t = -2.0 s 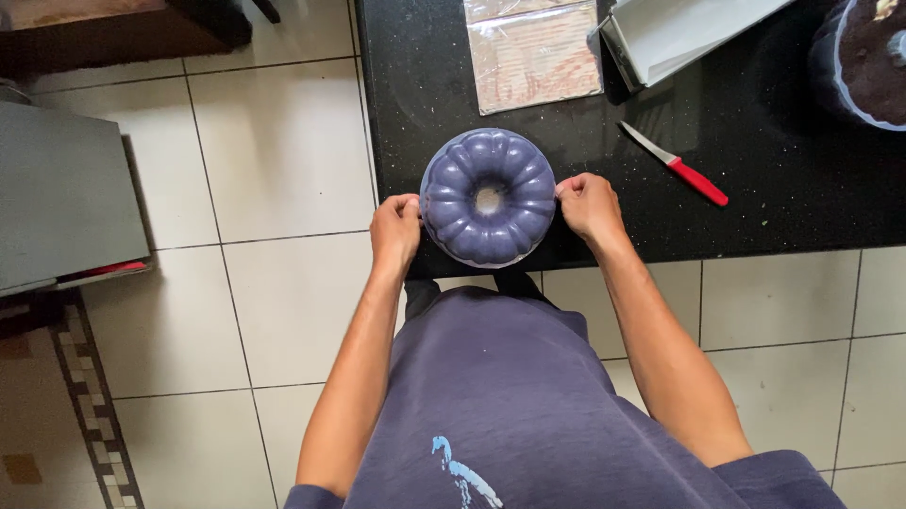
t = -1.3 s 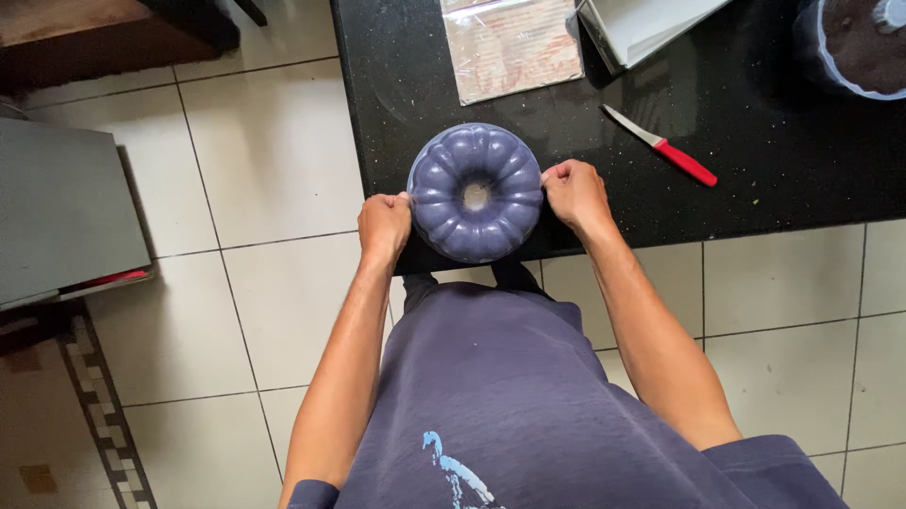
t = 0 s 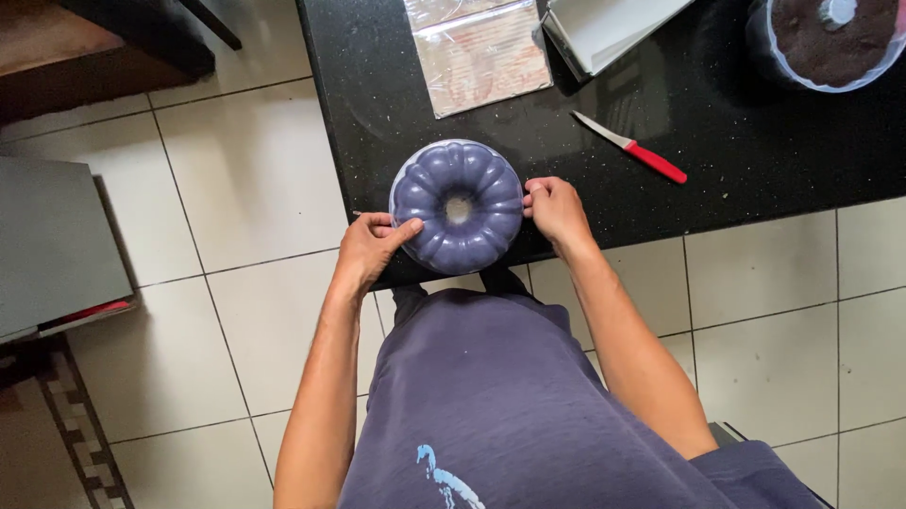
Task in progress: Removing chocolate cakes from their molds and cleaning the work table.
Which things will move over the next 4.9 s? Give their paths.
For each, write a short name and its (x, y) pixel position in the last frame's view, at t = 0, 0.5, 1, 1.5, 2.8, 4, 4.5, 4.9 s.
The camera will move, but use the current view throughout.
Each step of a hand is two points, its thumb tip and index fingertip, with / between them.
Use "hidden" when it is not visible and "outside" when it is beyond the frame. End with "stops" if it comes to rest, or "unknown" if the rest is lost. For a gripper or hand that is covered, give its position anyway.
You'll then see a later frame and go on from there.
left hand: (418, 226)/(396, 223) (414, 223)/(400, 224) (416, 225)/(400, 225) (419, 225)/(403, 227) (429, 288)/(454, 277) (418, 284)/(454, 270) (413, 290)/(463, 270) (416, 290)/(460, 265)
right hand: (533, 183)/(526, 186) (525, 180)/(517, 195) (502, 197)/(518, 195) (504, 196)/(521, 195) (446, 157)/(458, 138) (439, 146)/(468, 148) (429, 134)/(465, 150) (425, 127)/(461, 142)

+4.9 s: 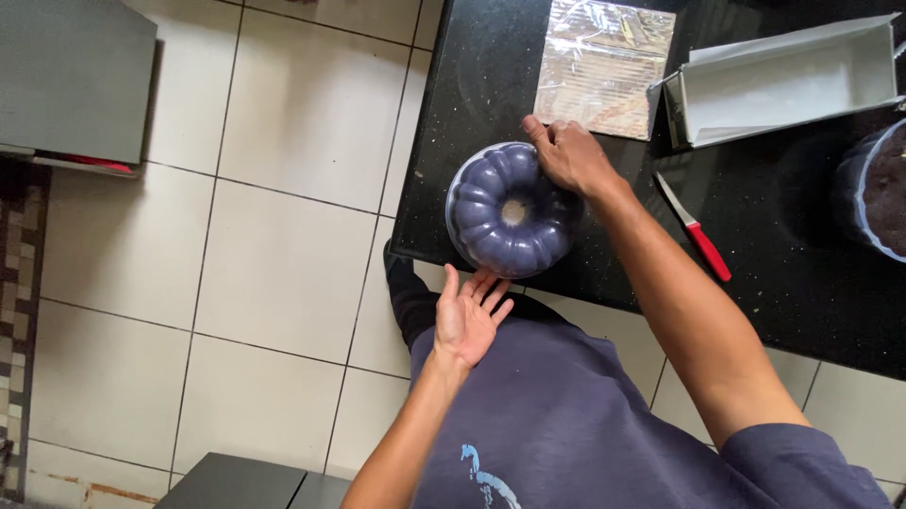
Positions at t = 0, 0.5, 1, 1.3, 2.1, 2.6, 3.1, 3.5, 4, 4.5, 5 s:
blue bundt mold with chocolate cake: (512, 211) (511, 213) (495, 240) (500, 240) (504, 234) (504, 244) (739, 145) (643, 263) (525, 195) stops
round foil-covered cake board: hidden hidden hidden hidden (462, 282) (458, 289) (868, 55) (685, 253) (532, 189) (538, 193) (530, 189)
left hand: (445, 266)/(492, 263) (445, 265)/(487, 254) (438, 276)/(467, 265) (422, 269)/(477, 256) (514, 206)/(477, 164) (511, 209)/(467, 185) (619, 152)/(661, 23) (553, 143)/(575, 74) (475, 149)/(490, 126) (448, 133)/(467, 118) (479, 137)/(480, 121)
right hand: (526, 120)/(546, 151) (525, 114)/(543, 150) (526, 165)/(538, 182) (586, 294)/(574, 307) (525, 278)/(519, 278) (541, 281)/(534, 270) (685, 276)/(852, 226) (690, 356)/(716, 421) (544, 249)/(542, 253) (569, 264)/(605, 234) (588, 215)/(609, 190)

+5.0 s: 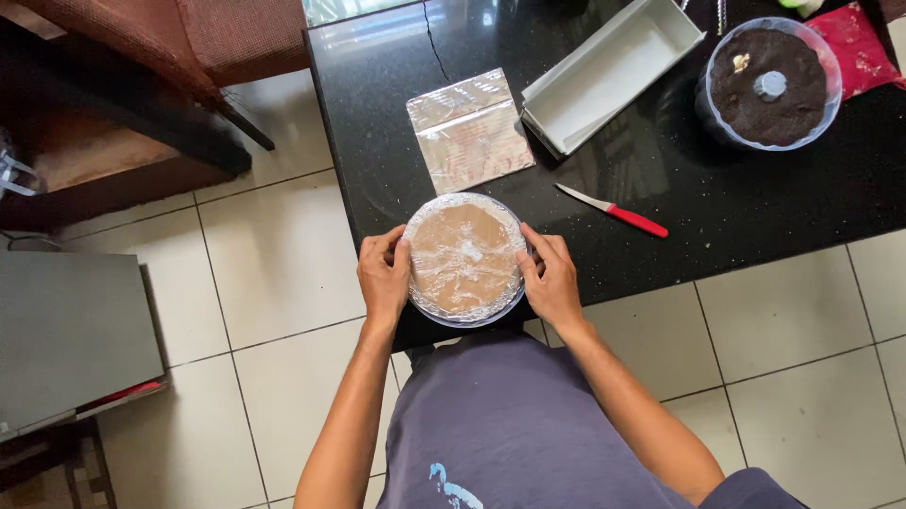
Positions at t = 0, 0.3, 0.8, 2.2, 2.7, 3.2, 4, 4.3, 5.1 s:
round foil-covered cake board: (463, 257) (463, 257) (489, 272) (384, 148) (390, 59) (398, 58) hidden hidden hidden
red-handled knife: (610, 209) (610, 209) (610, 209) (610, 209) (610, 209) (615, 207) (584, 257) (512, 227) (434, 196)
left hand: (407, 239)/(403, 226) (404, 239)/(403, 224) (429, 253)/(429, 257) (328, 186)/(330, 187) (384, 104)/(386, 105) (364, 203)/(351, 183) (392, 297)/(397, 286) (396, 282)/(396, 274) (391, 290)/(391, 280)
right hand: (519, 252)/(523, 225) (520, 251)/(521, 228) (545, 243)/(530, 235) (582, 257)/(579, 248) (615, 283)/(614, 272) (627, 223)/(638, 200) (584, 267)/(586, 254) (522, 230)/(519, 218) (433, 198)/(443, 180)

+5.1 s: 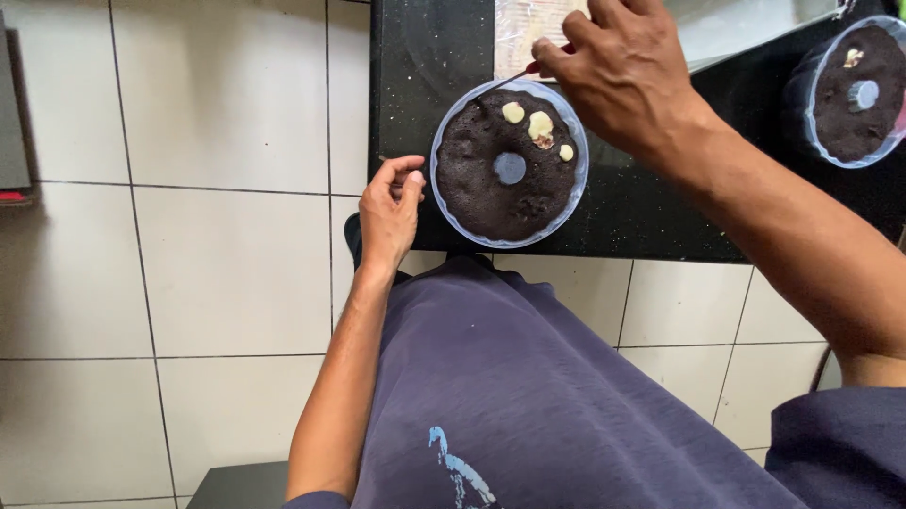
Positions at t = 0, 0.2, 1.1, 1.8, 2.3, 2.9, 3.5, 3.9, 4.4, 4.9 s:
red-handled knife: (529, 71) (527, 69) (547, 66) (565, 72) (583, 70) (595, 76) (597, 89) (616, 101) (612, 103) (622, 120)
left hand: (419, 174)/(420, 162) (420, 174)/(422, 162) (402, 175)/(406, 165) (396, 180)/(400, 169) (389, 184)/(394, 173) stops
right hand: (540, 72)/(559, 51) (539, 67)/(556, 53) (559, 65)/(570, 50) (597, 67)/(595, 55) (621, 64)/(615, 51) (624, 78)/(629, 69) (629, 93)/(628, 81) (640, 105)/(647, 98) (636, 109)/(641, 102) (647, 132)/(651, 127)

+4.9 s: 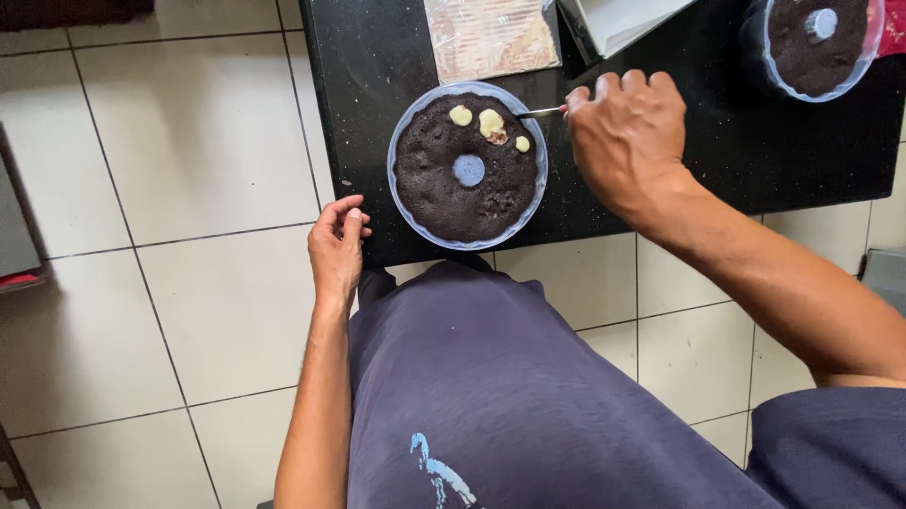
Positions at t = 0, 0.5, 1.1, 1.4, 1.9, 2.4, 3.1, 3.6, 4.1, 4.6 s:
red-handled knife: (562, 109) (583, 121) (573, 139) (589, 160) (575, 170) (585, 187) (576, 198) (553, 220) (562, 229) (545, 234)
right hand: (591, 115)/(595, 109) (596, 128)/(614, 128) (578, 142)/(599, 144) (609, 161)/(619, 153) (602, 176)/(601, 170) (609, 192)/(614, 186) (602, 204)/(598, 199) (573, 228)/(582, 224) (577, 233)/(589, 227) (558, 242)/(563, 236)

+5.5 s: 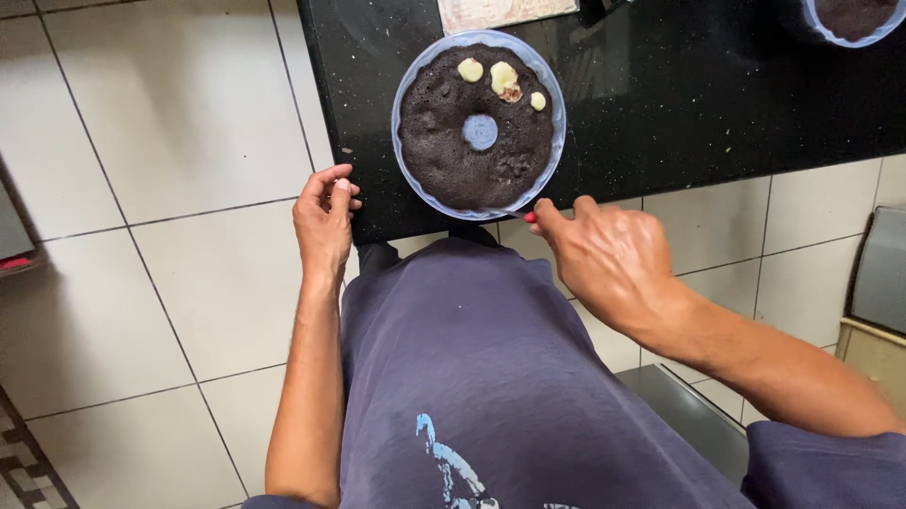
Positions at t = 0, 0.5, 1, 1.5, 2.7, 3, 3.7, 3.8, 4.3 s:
red-handled knife: (529, 218) (514, 229) (496, 225) (475, 218) (452, 194) (455, 198) (434, 159) (436, 158) (440, 82)
left hand: (343, 181)/(351, 169) (343, 177)/(351, 166) (379, 151)/(387, 144) (391, 147)/(392, 152) (394, 149)/(391, 157) stops
right hand: (541, 226)/(551, 220) (531, 245)/(529, 223) (530, 250)/(509, 216) (485, 239)/(488, 218) (456, 213)/(468, 192) (459, 217)/(468, 198) (434, 164)/(456, 179) (439, 165)/(460, 176) (466, 82)/(446, 69)

